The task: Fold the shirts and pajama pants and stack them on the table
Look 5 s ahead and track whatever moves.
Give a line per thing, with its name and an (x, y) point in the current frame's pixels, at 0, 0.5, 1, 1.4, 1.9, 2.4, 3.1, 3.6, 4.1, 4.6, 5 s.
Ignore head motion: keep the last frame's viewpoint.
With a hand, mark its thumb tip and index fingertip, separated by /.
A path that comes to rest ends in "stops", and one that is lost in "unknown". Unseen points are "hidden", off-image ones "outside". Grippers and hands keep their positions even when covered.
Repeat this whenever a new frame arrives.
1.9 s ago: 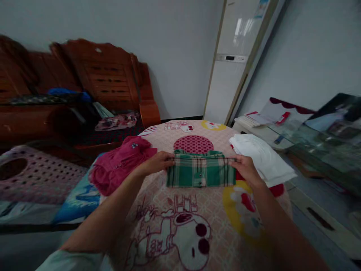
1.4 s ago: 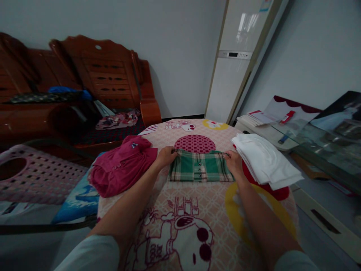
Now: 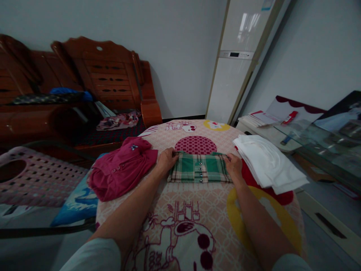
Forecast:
green plaid shirt: (201, 167) (201, 167) (201, 165) (204, 143) (195, 169) (194, 170) (192, 170) (194, 170) (194, 169) (198, 166) (236, 157)
left hand: (176, 156)/(175, 153) (176, 157)/(176, 153) (176, 151)/(178, 150) (172, 149)/(173, 148) (179, 163)/(178, 163) (175, 156)/(177, 151) (171, 157)/(170, 155) (172, 156)/(171, 155) (171, 155)/(168, 157) unknown
right hand: (225, 157)/(224, 158) (223, 157)/(223, 158) (226, 154)/(226, 154) (239, 150)/(237, 148) (218, 170)/(216, 169) (212, 167)/(208, 160) (215, 169)/(211, 165) (223, 162)/(219, 157) (216, 159)/(216, 157) (228, 160)/(229, 158) (265, 163)/(268, 160)

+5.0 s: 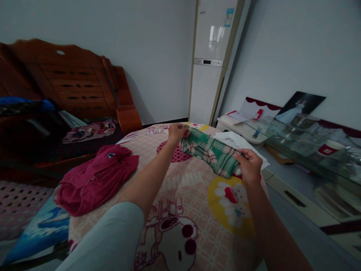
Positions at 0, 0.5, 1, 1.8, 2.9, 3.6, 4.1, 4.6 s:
green plaid shirt: (212, 152) (241, 152) stops
magenta shirt: (94, 180) (94, 180) (94, 180) (107, 175) (149, 167) (170, 157) stops
left hand: (188, 128)/(187, 127) (226, 132)/(228, 125) (168, 154)/(171, 149) (111, 155)/(111, 155) (153, 156)/(152, 154) (156, 146)/(161, 143) (156, 153)/(156, 146) (157, 155)/(153, 153)
right hand: (234, 154)/(237, 151) (264, 157)/(267, 155) (197, 159)/(192, 154) (192, 161)/(188, 161) (188, 161)/(186, 161) (199, 149)/(201, 151) (185, 164)/(188, 150) (194, 160)/(192, 150)

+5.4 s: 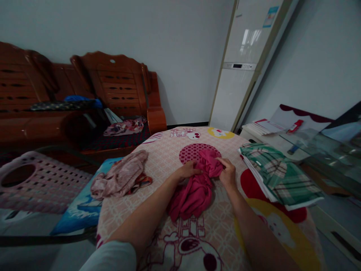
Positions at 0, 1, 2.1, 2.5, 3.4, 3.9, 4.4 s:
magenta shirt: (196, 187) (188, 166) (194, 172) (192, 171) (202, 169) (197, 168) (201, 168)
left hand: (203, 171)/(202, 169) (180, 161)/(180, 158) (174, 167)/(180, 158) (176, 159)/(177, 152) (176, 157)/(175, 150) (155, 153)/(156, 148) (196, 162)/(200, 161)
right hand: (218, 165)/(213, 159) (204, 167)/(203, 168) (216, 178)/(220, 180) (205, 160)/(206, 166) (232, 160)/(233, 157) (228, 164)/(226, 161) (228, 164)/(226, 160)

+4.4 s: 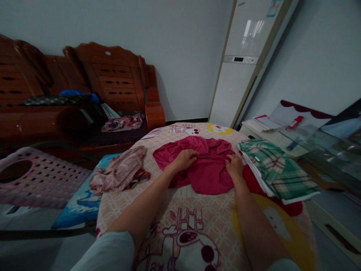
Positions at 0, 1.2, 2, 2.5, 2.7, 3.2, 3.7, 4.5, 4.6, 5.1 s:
magenta shirt: (200, 164) (198, 159) (200, 160) (201, 159) (201, 160) (197, 174) (199, 178) (198, 176) (197, 176) (195, 176)
left hand: (194, 157)/(198, 157) (173, 160)/(179, 159) (172, 161)/(178, 159) (183, 172)/(186, 170) (183, 170)/(185, 171) (164, 173)/(163, 173) (181, 162)/(186, 164) (166, 143)/(167, 142) (161, 143)/(162, 142) (157, 160)/(155, 159)
right hand: (227, 160)/(225, 156) (209, 193)/(197, 183) (233, 181)/(226, 179) (201, 184)/(197, 184) (200, 185)/(196, 185) (189, 228)/(182, 227) (183, 208)/(182, 209) (184, 204)/(182, 206) (184, 205)/(181, 207) (165, 241)/(169, 228)

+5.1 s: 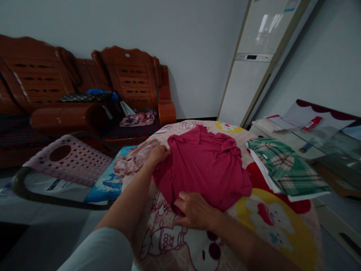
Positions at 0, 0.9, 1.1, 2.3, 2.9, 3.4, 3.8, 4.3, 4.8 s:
magenta shirt: (202, 169) (199, 172) (199, 172) (190, 173) (192, 174) (196, 174) stops
left hand: (168, 152)/(166, 151) (167, 153)/(169, 153) (182, 150)/(186, 149) (222, 147)/(223, 145) (212, 137)/(215, 133) unknown
right hand: (174, 219)/(178, 210) (180, 228)/(163, 223) (177, 234)/(159, 228) (238, 170)/(239, 171) (241, 169)/(242, 170) (243, 172)/(242, 168) (242, 173)/(240, 169) (240, 166)/(238, 170) (244, 165)/(241, 167)

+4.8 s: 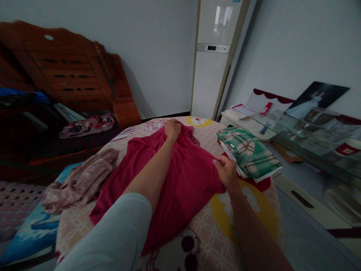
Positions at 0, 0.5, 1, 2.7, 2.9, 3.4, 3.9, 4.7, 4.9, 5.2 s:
magenta shirt: (168, 181) (169, 177) (165, 175) (166, 180) (165, 182) (164, 192) (165, 195) (163, 203) stops
left hand: (177, 125)/(179, 123) (198, 132)/(203, 122) (205, 138)/(205, 131) (203, 165)/(206, 158) (199, 197)/(203, 195) (202, 217)/(202, 216) (205, 212)/(205, 211) (207, 228)/(208, 229) (209, 232)/(209, 234) (203, 233)/(195, 235)
right hand: (214, 160)/(212, 163) (234, 164)/(232, 164) (230, 168)/(230, 168) (226, 170)/(227, 167) (226, 169)/(226, 169) (238, 176)/(238, 176) (248, 176)/(246, 173) (257, 189)/(257, 186) (234, 182)/(234, 179) (202, 189)/(206, 188)

